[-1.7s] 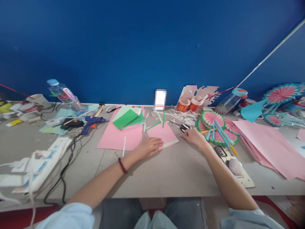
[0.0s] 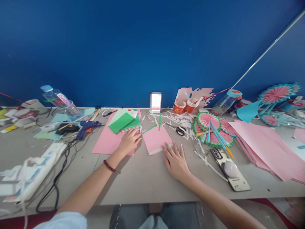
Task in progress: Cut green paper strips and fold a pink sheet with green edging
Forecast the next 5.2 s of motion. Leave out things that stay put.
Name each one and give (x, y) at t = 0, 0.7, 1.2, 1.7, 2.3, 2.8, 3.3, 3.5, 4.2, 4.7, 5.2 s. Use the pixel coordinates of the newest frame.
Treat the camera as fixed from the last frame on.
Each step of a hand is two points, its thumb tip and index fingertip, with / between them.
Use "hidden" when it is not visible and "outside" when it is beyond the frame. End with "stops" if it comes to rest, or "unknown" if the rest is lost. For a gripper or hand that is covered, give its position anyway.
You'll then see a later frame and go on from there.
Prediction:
white tape roll: hidden hidden hidden hidden hidden (192, 123) (173, 128) (164, 137) (159, 142) (161, 140) (156, 144)
left hand: (140, 137)/(143, 135) (150, 152)/(153, 149) (148, 148)/(149, 151) (148, 148)/(150, 149) (147, 144)/(152, 140) (148, 147)/(154, 143) (152, 146)/(156, 143) (153, 147)/(155, 138) (156, 153)/(159, 150) (154, 151)/(157, 147) (150, 145)/(150, 140)
right hand: (166, 157)/(162, 146) (161, 154)/(160, 142) (163, 153)/(161, 142) (163, 153)/(161, 143) (188, 128)/(185, 126) (190, 122)/(189, 122) (182, 131)/(178, 131) (170, 138)/(166, 132) (164, 147)/(163, 142) (162, 152)/(161, 151) (157, 155)/(152, 155)

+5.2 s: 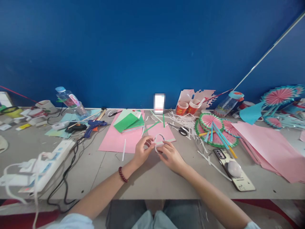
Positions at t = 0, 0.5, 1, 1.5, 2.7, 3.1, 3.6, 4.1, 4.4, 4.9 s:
white tape roll: (160, 142) (162, 143) (170, 139) (172, 139) (173, 136) (172, 136) (175, 135) (166, 153) (163, 188) (163, 188)
short white tape strip: hidden hidden hidden hidden hidden hidden (169, 152) (153, 143) (161, 137) (163, 137)
left hand: (154, 144)/(154, 138) (155, 143)/(155, 143) (157, 146)/(157, 147) (160, 150)/(161, 152) (157, 148)/(159, 149) (158, 148)/(159, 150) (161, 160)/(168, 160) (156, 143)/(153, 142) (155, 143)/(154, 140) (154, 142)/(156, 141)
right hand: (161, 153)/(156, 153) (159, 153)/(155, 151) (167, 143)/(164, 141) (170, 142)/(166, 141) (170, 141)/(165, 139) (170, 142)/(166, 140) (177, 137)/(172, 136) (163, 158)/(164, 162) (163, 149)/(165, 155) (170, 140)/(170, 141)

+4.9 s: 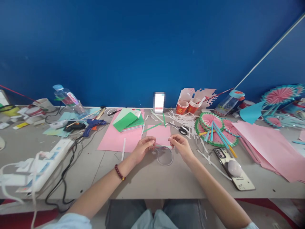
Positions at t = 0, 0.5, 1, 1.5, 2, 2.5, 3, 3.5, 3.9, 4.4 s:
small pink paper sheet: (159, 135) (159, 135) (160, 136) (160, 135) (163, 135) (165, 132) stops
short white tape strip: (163, 137) (169, 128) (165, 128) (167, 127) (167, 135) (163, 138) (162, 141) stops
left hand: (154, 142)/(156, 140) (150, 142)/(153, 139) (150, 143)/(156, 141) (155, 148)/(151, 149) (155, 148)/(156, 147) stops
right hand: (170, 139)/(170, 140) (172, 137)/(173, 132) (166, 145)/(166, 131) (168, 146)/(168, 131) (171, 137)/(172, 136) (170, 135)/(171, 139) (168, 139)/(168, 141) stops

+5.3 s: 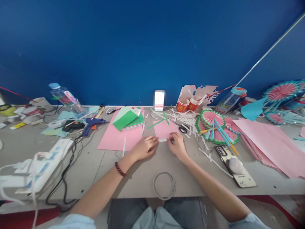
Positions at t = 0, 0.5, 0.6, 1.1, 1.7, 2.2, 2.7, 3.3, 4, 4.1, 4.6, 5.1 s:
white tape roll: (164, 186) (164, 186) (164, 186) (164, 186) (164, 186) (164, 186) (164, 160) (162, 149) (160, 141) (161, 141) (159, 143) (159, 140)
left hand: (156, 149)/(161, 143) (156, 149)/(161, 143) (156, 149)/(161, 143) (156, 149)/(161, 143) (155, 148)/(160, 143) (153, 142)/(158, 140) (151, 141)/(158, 139) (154, 144)/(159, 141) (157, 141)/(157, 135) (157, 142)/(155, 132) (159, 144)/(157, 137) (156, 140)/(156, 139)
right hand: (169, 139)/(169, 141) (169, 140)/(169, 141) (169, 139)/(169, 141) (166, 138)/(170, 138) (172, 138)/(171, 136) (159, 157)/(161, 154) (160, 151)/(161, 154) (168, 140)/(162, 144) (166, 145)/(161, 144) (167, 146)/(161, 142) (161, 153)/(158, 153) (164, 145)/(162, 147)

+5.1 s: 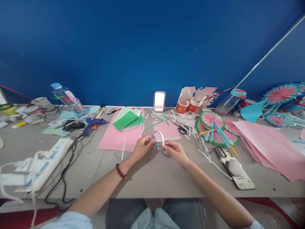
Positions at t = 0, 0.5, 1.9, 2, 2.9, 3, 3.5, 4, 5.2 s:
white tape roll: (159, 141) (157, 139) (157, 145) (158, 145) (163, 137) (163, 137) (169, 136) (171, 137) (166, 139)
left hand: (155, 141)/(156, 139) (153, 138)/(153, 136) (154, 148)/(154, 138) (155, 149)/(155, 138) (153, 144)/(157, 144) (154, 145)/(157, 145) (158, 148)/(161, 149) (155, 142)/(155, 138) (160, 155)/(165, 155)
right hand: (164, 146)/(161, 148) (163, 147)/(161, 147) (158, 155)/(156, 152) (160, 153)/(157, 151) (163, 145)/(162, 146) (163, 144)/(164, 146) (170, 139)/(169, 140) (168, 141)/(168, 142) (168, 142)/(166, 145)

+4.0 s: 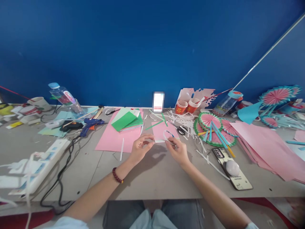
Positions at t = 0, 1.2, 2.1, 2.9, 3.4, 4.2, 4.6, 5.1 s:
white tape roll: (170, 138) (165, 139) (174, 132) (181, 131) hidden hidden hidden hidden
short white tape strip: hidden (163, 147) (174, 172) (167, 142) (164, 140) (172, 135) (167, 143) (169, 142)
left hand: (154, 143)/(154, 139) (158, 156)/(163, 156) (169, 191)/(173, 192) (153, 147)/(157, 135) (159, 150)/(157, 134) (163, 157)/(164, 145) (163, 157)/(163, 150) (165, 157)/(165, 145)
right hand: (167, 142)/(167, 143) (166, 142)/(165, 146) (176, 134)/(174, 138) (177, 135)/(174, 136) (171, 139)/(171, 143) (177, 134)/(176, 137) (174, 140)/(173, 144) (175, 140)/(175, 145)

